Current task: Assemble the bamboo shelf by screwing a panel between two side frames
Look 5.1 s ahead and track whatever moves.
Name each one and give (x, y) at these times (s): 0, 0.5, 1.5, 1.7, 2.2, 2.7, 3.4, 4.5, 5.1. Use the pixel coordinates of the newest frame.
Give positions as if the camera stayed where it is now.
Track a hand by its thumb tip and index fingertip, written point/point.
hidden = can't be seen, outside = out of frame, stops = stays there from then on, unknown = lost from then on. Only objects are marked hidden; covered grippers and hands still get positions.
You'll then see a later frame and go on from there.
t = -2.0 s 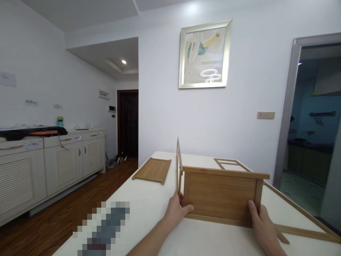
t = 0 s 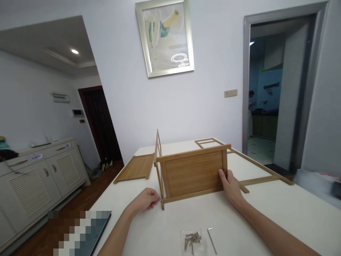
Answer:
silver hex key: (212, 240) (212, 240) (212, 240) hidden hidden hidden (171, 195) hidden (146, 160)
left hand: (161, 193)/(159, 200) (160, 200)/(160, 203) (213, 225)/(210, 217) (214, 231)/(209, 227) (210, 228)/(208, 225) (196, 211)/(202, 211) (166, 185)/(172, 186) unknown

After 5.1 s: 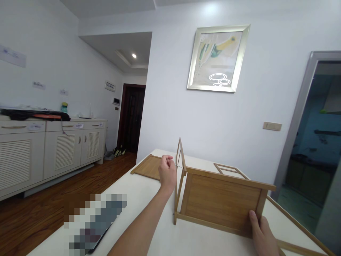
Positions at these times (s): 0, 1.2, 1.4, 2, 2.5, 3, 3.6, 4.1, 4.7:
left hand: (171, 160)/(173, 159) (172, 161)/(173, 161) (172, 162)/(173, 161) (173, 162)/(173, 160) (175, 163)/(171, 165) (175, 163)/(172, 167) (173, 158)/(172, 165) stops
right hand: (250, 210)/(257, 223) (255, 207)/(257, 213) (263, 204)/(270, 208) (188, 173)/(188, 163) (187, 175)/(188, 166) (184, 176)/(187, 167) (186, 174)/(187, 167) stops

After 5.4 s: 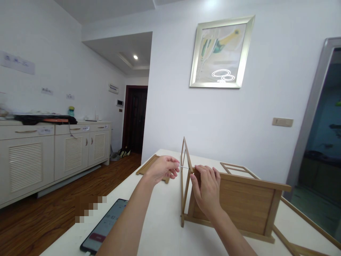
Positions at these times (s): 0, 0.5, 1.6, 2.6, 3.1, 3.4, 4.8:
left hand: (182, 165)/(179, 164) (183, 164)/(179, 169) (180, 172)/(179, 169) (181, 157)/(177, 176) (182, 161)/(179, 176) (182, 163)/(180, 173) (179, 164)/(179, 169)

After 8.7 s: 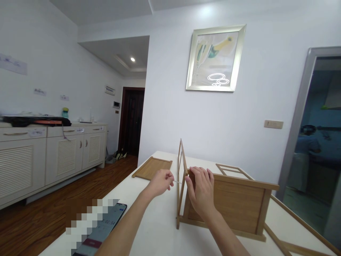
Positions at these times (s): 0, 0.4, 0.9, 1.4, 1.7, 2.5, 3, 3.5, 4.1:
silver hex key: (176, 181) (172, 207) (170, 212) (170, 215) stops
left hand: (173, 178)/(173, 181) (168, 203)/(169, 207) (164, 207)/(166, 210) (165, 207)/(167, 210) (165, 208)/(168, 210) (166, 211)/(168, 211) (165, 212)/(168, 215) stops
right hand: (189, 176)/(188, 169) (188, 177)/(188, 168) (190, 217)/(183, 215) (194, 224)/(182, 214) (193, 224)/(181, 213) (192, 222)/(183, 214) (192, 222)/(182, 213) (190, 220)/(183, 213) (192, 224)/(183, 212)

